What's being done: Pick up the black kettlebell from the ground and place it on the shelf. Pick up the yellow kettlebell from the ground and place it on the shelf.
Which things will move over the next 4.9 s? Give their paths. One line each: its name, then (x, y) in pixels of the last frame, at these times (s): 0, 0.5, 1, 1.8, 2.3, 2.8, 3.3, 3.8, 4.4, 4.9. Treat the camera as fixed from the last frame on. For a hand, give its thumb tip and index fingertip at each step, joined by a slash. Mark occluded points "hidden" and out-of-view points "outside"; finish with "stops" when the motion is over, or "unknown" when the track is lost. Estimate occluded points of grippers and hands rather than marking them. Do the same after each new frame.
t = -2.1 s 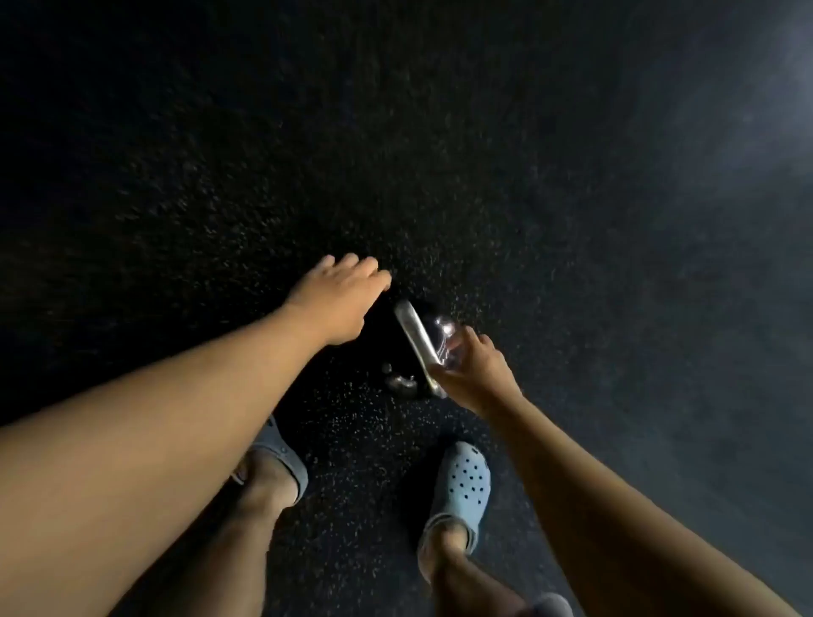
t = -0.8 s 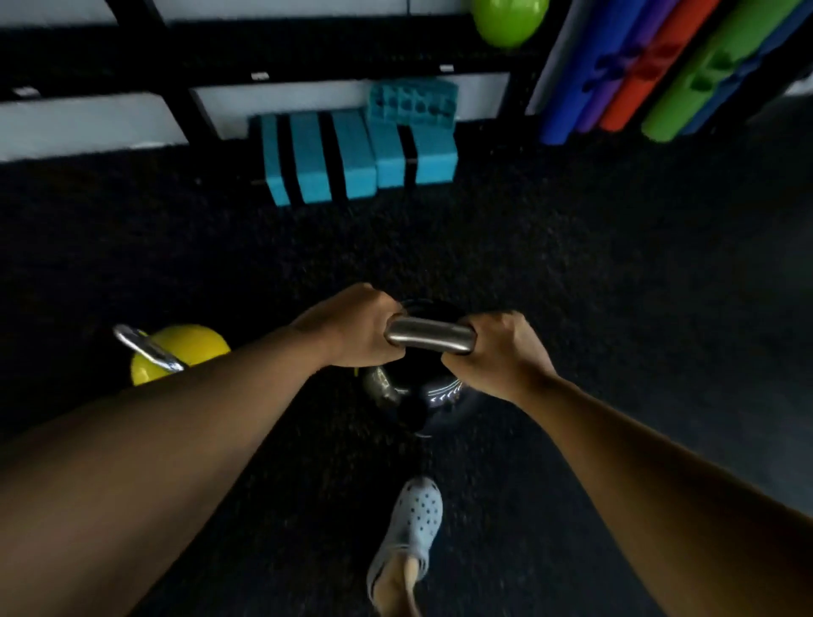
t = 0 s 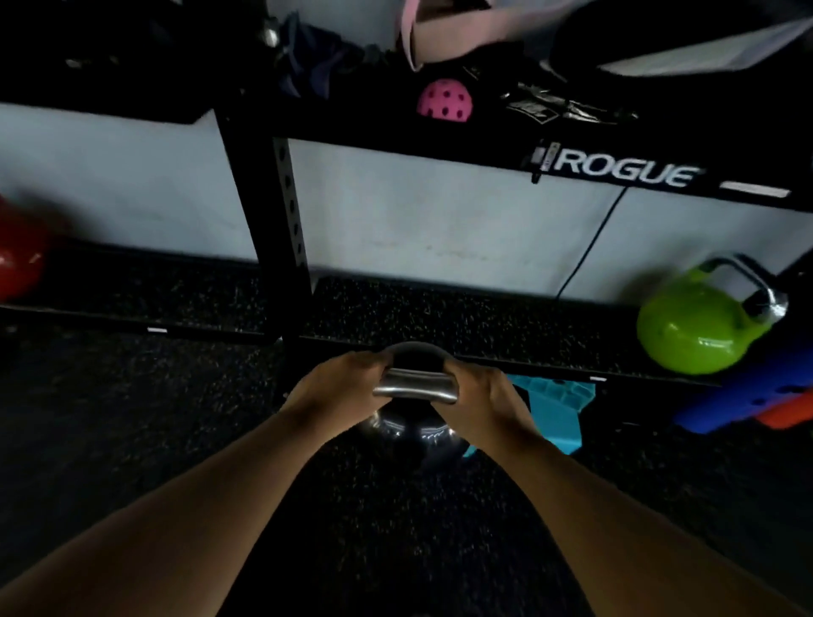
black kettlebell: (417, 411) (406, 304) (401, 302) (407, 296) stops
yellow kettlebell: outside outside outside outside outside outside outside outside (4, 366) (81, 254)
left hand: (393, 380)/(400, 359) (390, 265)/(389, 254) (390, 253)/(391, 243) (284, 309)/(289, 279) outside outside outside outside outside (78, 233)/(82, 223)
right hand: (431, 385)/(429, 368) (427, 264)/(432, 257) (423, 255)/(427, 251) (336, 277)/(326, 245) (98, 532)/(94, 518) outside outside outside/(19, 608) (31, 346)/(50, 339) (114, 238)/(128, 232)

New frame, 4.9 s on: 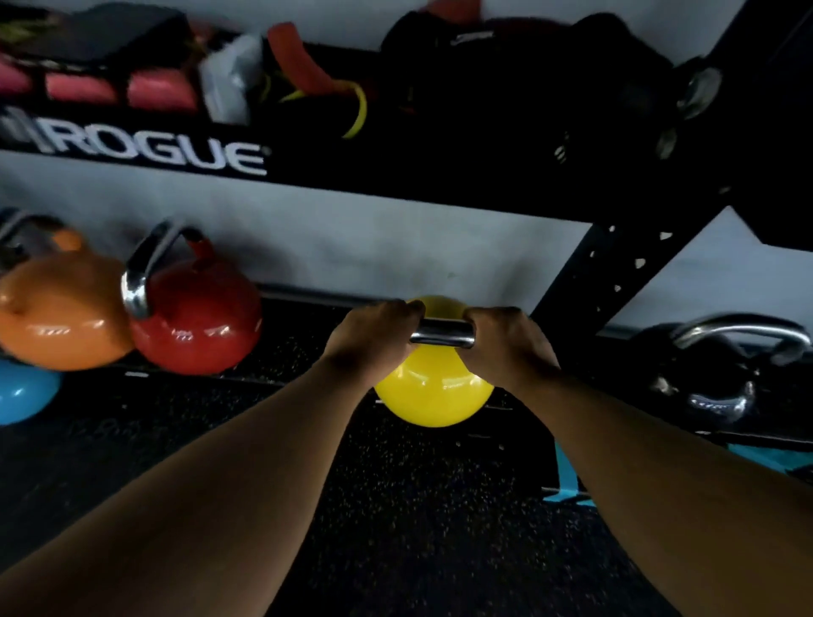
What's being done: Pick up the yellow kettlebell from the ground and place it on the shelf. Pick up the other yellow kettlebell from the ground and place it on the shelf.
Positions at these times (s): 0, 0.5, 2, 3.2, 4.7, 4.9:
yellow kettlebell: (434, 366) (449, 349) (445, 338) stops
yellow kettlebell: hidden hidden hidden outside (178, 576) (245, 459)
left hand: (416, 335)/(412, 318) (431, 298)/(431, 291) outside unknown
right hand: (462, 340)/(460, 327) (480, 306)/(477, 293) (78, 560)/(81, 561) unknown

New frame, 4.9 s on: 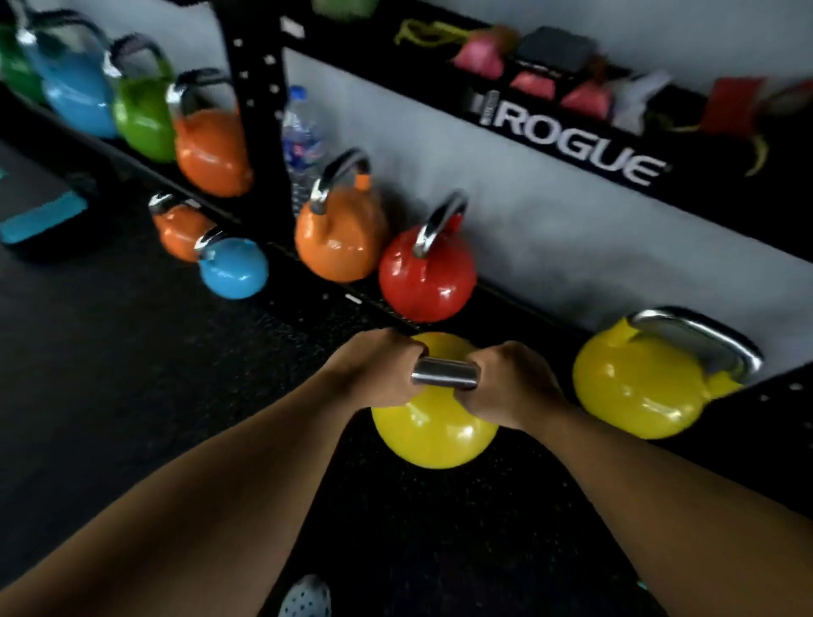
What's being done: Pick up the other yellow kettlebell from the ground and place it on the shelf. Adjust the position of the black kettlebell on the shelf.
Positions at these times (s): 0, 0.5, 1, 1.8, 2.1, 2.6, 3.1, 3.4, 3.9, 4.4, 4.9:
yellow kettlebell: (436, 401) (512, 337) (519, 338) (516, 330) (505, 329) stops
left hand: (425, 375)/(413, 370) (517, 288)/(523, 277) (536, 276)/(542, 261) (546, 286)/(576, 250) (612, 338)/(646, 326) outside outside outside outside outside outside
right hand: (466, 388)/(476, 375) (548, 305)/(553, 297) (569, 290)/(579, 278) (591, 317)/(606, 278) (692, 390)/(704, 346) outside outside outside outside outside outside

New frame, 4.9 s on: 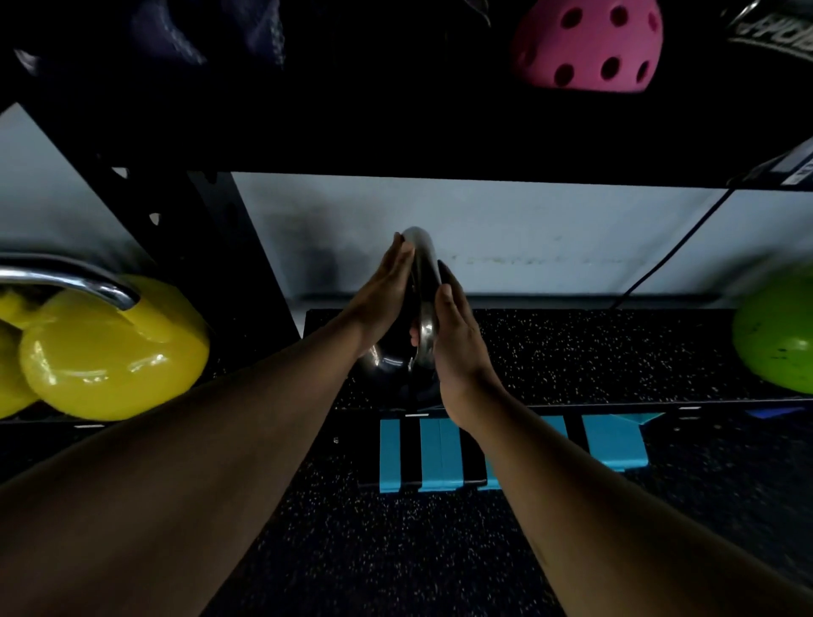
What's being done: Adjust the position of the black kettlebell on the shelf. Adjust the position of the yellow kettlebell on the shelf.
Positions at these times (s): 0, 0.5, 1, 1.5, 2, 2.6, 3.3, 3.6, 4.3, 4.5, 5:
yellow kettlebell: (112, 346) (112, 346) (112, 346) (112, 346) (112, 346) (112, 346) (112, 349) (114, 348) (131, 339) stops
left hand: (408, 242)/(402, 232) (400, 244)/(400, 232) (402, 249)/(400, 234) (403, 246)/(401, 233) (341, 361)/(345, 356) outside outside (12, 237)/(25, 214) (45, 223)/(75, 208) (46, 222)/(78, 207) (55, 225)/(86, 209)
right hand: (440, 285)/(433, 261) (436, 287)/(434, 260) (435, 286)/(432, 260) (434, 292)/(429, 264) (417, 305)/(424, 294) (6, 343)/(32, 322) (12, 277)/(68, 264) (13, 280)/(71, 292) (37, 276)/(63, 260) (33, 276)/(59, 261) (32, 276)/(55, 256)

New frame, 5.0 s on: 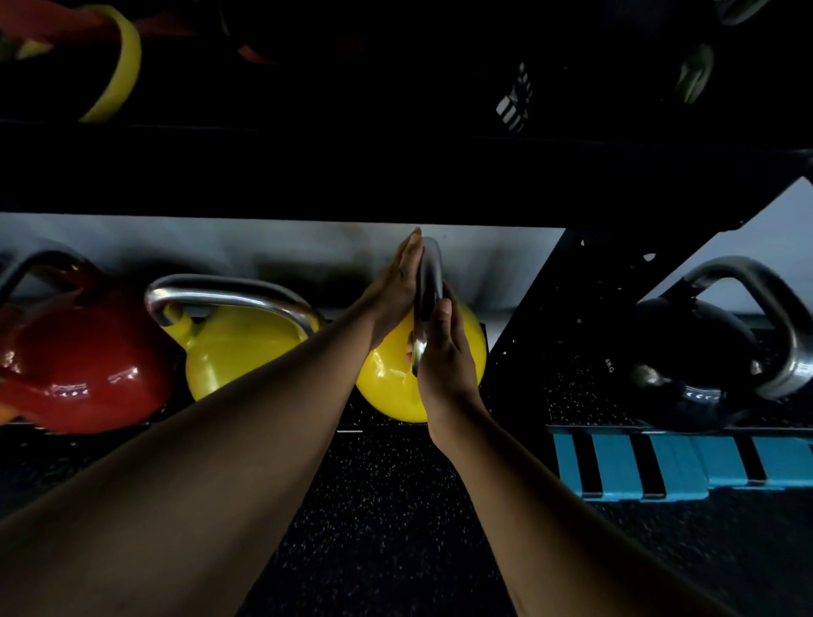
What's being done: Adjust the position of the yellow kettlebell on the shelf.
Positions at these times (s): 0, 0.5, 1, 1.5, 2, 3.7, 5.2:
yellow kettlebell: (246, 343) (246, 343) (246, 343) (246, 343) (279, 360) (280, 349) (258, 348)
left hand: (413, 247)/(415, 230) (417, 247)/(420, 238) (415, 261)/(407, 253) (260, 283)/(249, 273) (184, 279)/(155, 292) (209, 241)/(233, 235) (196, 291)/(211, 259)
right hand: (441, 301)/(429, 279) (444, 303)/(433, 283) (441, 299)/(426, 292) (374, 301)/(380, 267) (216, 293)/(263, 289) unknown

